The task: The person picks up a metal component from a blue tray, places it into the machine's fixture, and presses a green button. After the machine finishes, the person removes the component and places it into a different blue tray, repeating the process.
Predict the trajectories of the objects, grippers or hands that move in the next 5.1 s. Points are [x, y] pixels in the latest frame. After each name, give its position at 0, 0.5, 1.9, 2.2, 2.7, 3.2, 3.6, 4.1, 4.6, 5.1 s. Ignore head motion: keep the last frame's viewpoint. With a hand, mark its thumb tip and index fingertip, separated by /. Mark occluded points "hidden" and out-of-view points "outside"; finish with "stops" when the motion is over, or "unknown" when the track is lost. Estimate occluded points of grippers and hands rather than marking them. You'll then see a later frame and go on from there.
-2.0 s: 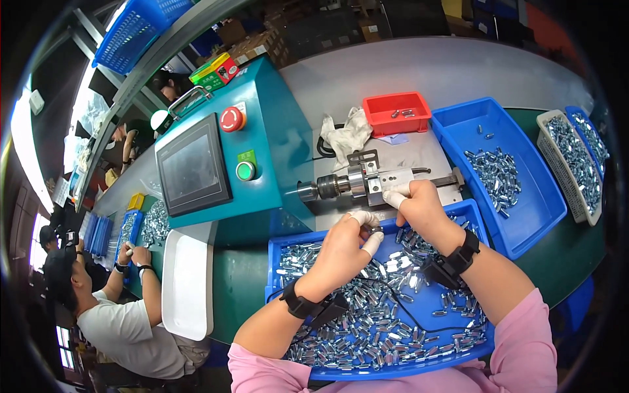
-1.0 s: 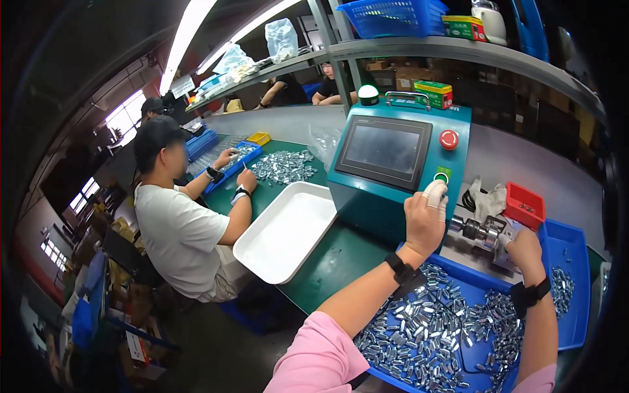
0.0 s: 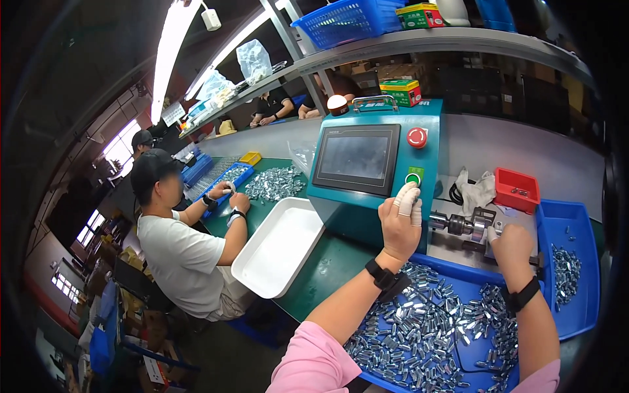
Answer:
sliding metal fixture block: [494, 242] [496, 242] [496, 245] [497, 247] [503, 246] [506, 246] [499, 246] stops
small silver metal component: hidden hidden [460, 229] [442, 218] [410, 194] hidden hidden hidden [440, 220] [457, 231]
left hand: [419, 200]/[419, 189] [419, 201]/[420, 189] [464, 240]/[463, 220] [444, 222]/[444, 207] [410, 197]/[411, 182] [416, 202]/[417, 186] [415, 200]/[415, 185] [414, 201]/[415, 185] [443, 225]/[445, 209] [456, 240]/[453, 218]
right hand: [494, 231]/[508, 239] [492, 231]/[506, 237] [483, 264]/[483, 249] [483, 265]/[483, 249] [500, 243]/[498, 245] [497, 215]/[513, 222] [490, 233]/[506, 241] [499, 238]/[497, 252] [480, 262]/[480, 246] [480, 262]/[480, 243]

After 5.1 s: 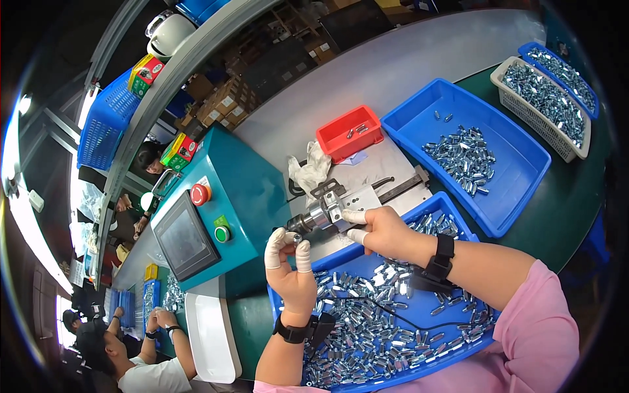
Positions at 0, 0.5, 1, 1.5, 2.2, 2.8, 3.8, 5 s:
sliding metal fixture block: [356, 207] [357, 204] [369, 201] [364, 206] [356, 204] [355, 206] [369, 204] [364, 203]
small silver metal component: [297, 238] [297, 233] [313, 229] [342, 202] hidden hidden hidden hidden
small silver metal component: hidden hidden hidden hidden [377, 275] [354, 266] [240, 245] [233, 242]
left hand: [303, 245]/[284, 231] [305, 237]/[288, 227] [316, 235]/[308, 226] [339, 202]/[335, 194] [374, 281]/[368, 271] [354, 267]/[347, 255] [243, 243]/[230, 234] [238, 243]/[226, 234]
right hand: [352, 236]/[341, 217] [347, 196]/[367, 193] [424, 144]/[440, 146] [361, 192]/[366, 186] [349, 226]/[347, 221] [352, 231]/[344, 219] [343, 192]/[361, 184] [351, 193]/[372, 198]

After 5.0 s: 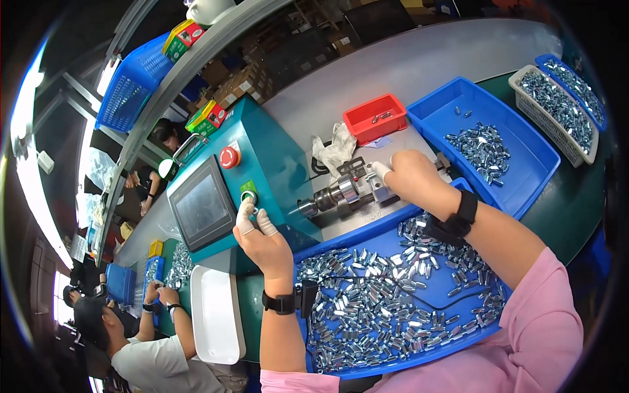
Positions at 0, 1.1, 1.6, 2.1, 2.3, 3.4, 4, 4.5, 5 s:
small silver metal component: [255, 211] [316, 213] [325, 215] [335, 213] [334, 211] hidden hidden hidden hidden
small silver metal component: hidden hidden hidden hidden hidden hidden [387, 249] [386, 249] [371, 227]
left hand: [261, 212]/[249, 202] [322, 221]/[306, 204] [328, 219]/[317, 206] [337, 220]/[328, 209] [335, 219]/[328, 207] [367, 183]/[363, 173] [392, 255]/[384, 248] [390, 253]/[385, 245] [374, 234]/[370, 227]
right hand: [375, 173]/[394, 180] [375, 217]/[363, 196] [377, 194]/[372, 190] [375, 173]/[383, 168] [424, 132]/[433, 131] [382, 170]/[382, 170] [373, 204]/[376, 209] [374, 206]/[370, 204] [377, 178]/[380, 181]

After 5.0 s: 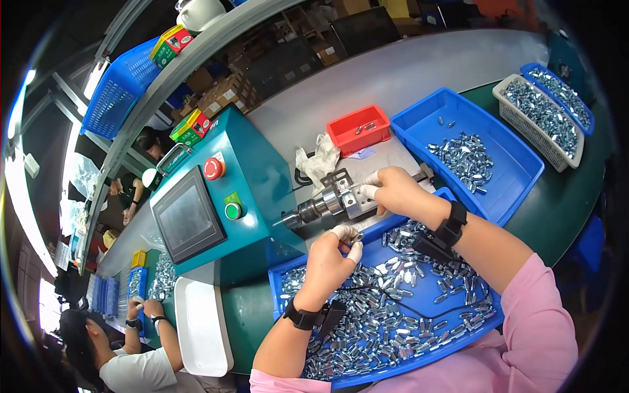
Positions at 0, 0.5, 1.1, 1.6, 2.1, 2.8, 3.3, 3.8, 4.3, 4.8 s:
sliding metal fixture block: [363, 198] [376, 191] [366, 195] [365, 194] [362, 194] [362, 197] [358, 200] [377, 191] [362, 198] [362, 196]
small silver metal component: [356, 238] [355, 236] [355, 202] hidden hidden hidden hidden hidden hidden hidden
small silver metal component: hidden hidden hidden hidden [373, 248] [362, 250] [350, 240] [351, 235] [350, 225] [344, 190]
left hand: [358, 245]/[354, 238] [357, 244]/[353, 236] [352, 213]/[351, 199] [351, 197]/[350, 190] [375, 255]/[369, 252] [361, 255]/[363, 243] [351, 245]/[351, 233] [350, 242]/[350, 230] [348, 231]/[349, 218] [338, 196]/[338, 188]
right hand: [361, 189]/[363, 191] [390, 158]/[394, 154] [365, 181]/[369, 172] [364, 178]/[367, 174] [355, 210]/[354, 212] [358, 219]/[349, 206] [358, 193]/[361, 194] [417, 140]/[428, 139] [360, 176]/[362, 167] [361, 174]/[361, 168]

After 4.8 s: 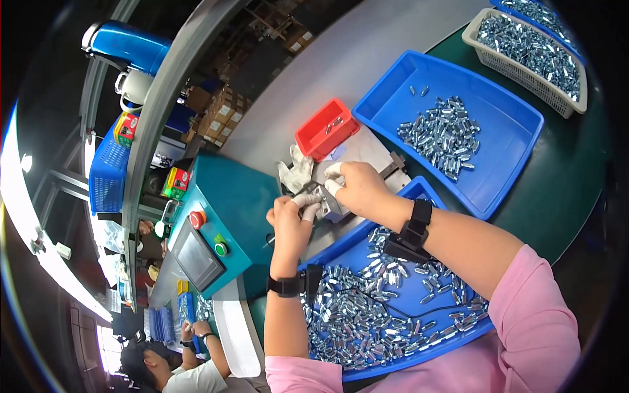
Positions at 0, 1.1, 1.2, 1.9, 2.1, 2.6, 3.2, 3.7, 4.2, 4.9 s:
small silver metal component: hidden [319, 247] [318, 246] [318, 239] [322, 239] [316, 239] [323, 199] hidden hidden hidden
small silver metal component: hidden hidden hidden hidden hidden hidden hidden hidden [347, 261] [340, 250]
left hand: [315, 208]/[314, 200] [324, 255]/[318, 244] [323, 254]/[316, 243] [319, 244]/[312, 232] [323, 244]/[317, 232] [319, 244]/[314, 232] [318, 208]/[315, 197] [355, 258]/[353, 248] [348, 266]/[345, 257] [342, 256]/[338, 249]
right hand: [329, 183]/[331, 175] [332, 224]/[330, 217] [332, 224]/[329, 217] [325, 201]/[343, 195] [324, 194]/[337, 182] [392, 133]/[404, 127] [331, 183]/[328, 176] [327, 210]/[341, 215] [329, 221]/[334, 223] [331, 214]/[335, 209]

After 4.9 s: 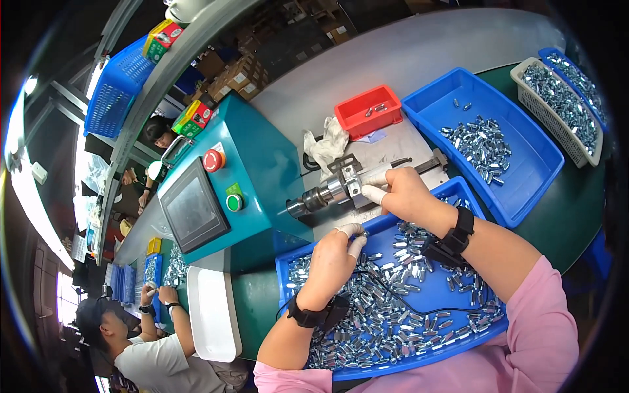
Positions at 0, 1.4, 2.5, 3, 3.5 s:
small silver metal component: [363, 234] [363, 174] hidden hidden hidden
small silver metal component: hidden hidden [372, 261] [374, 245] [250, 211]
left hand: [365, 241]/[361, 232] [355, 182]/[350, 171] [374, 264]/[370, 257] [373, 253]/[367, 244] [253, 215]/[243, 208]
right hand: [365, 192]/[367, 189] [379, 157]/[379, 151] [362, 197]/[367, 201] [365, 198]/[366, 205] [370, 187]/[376, 199]

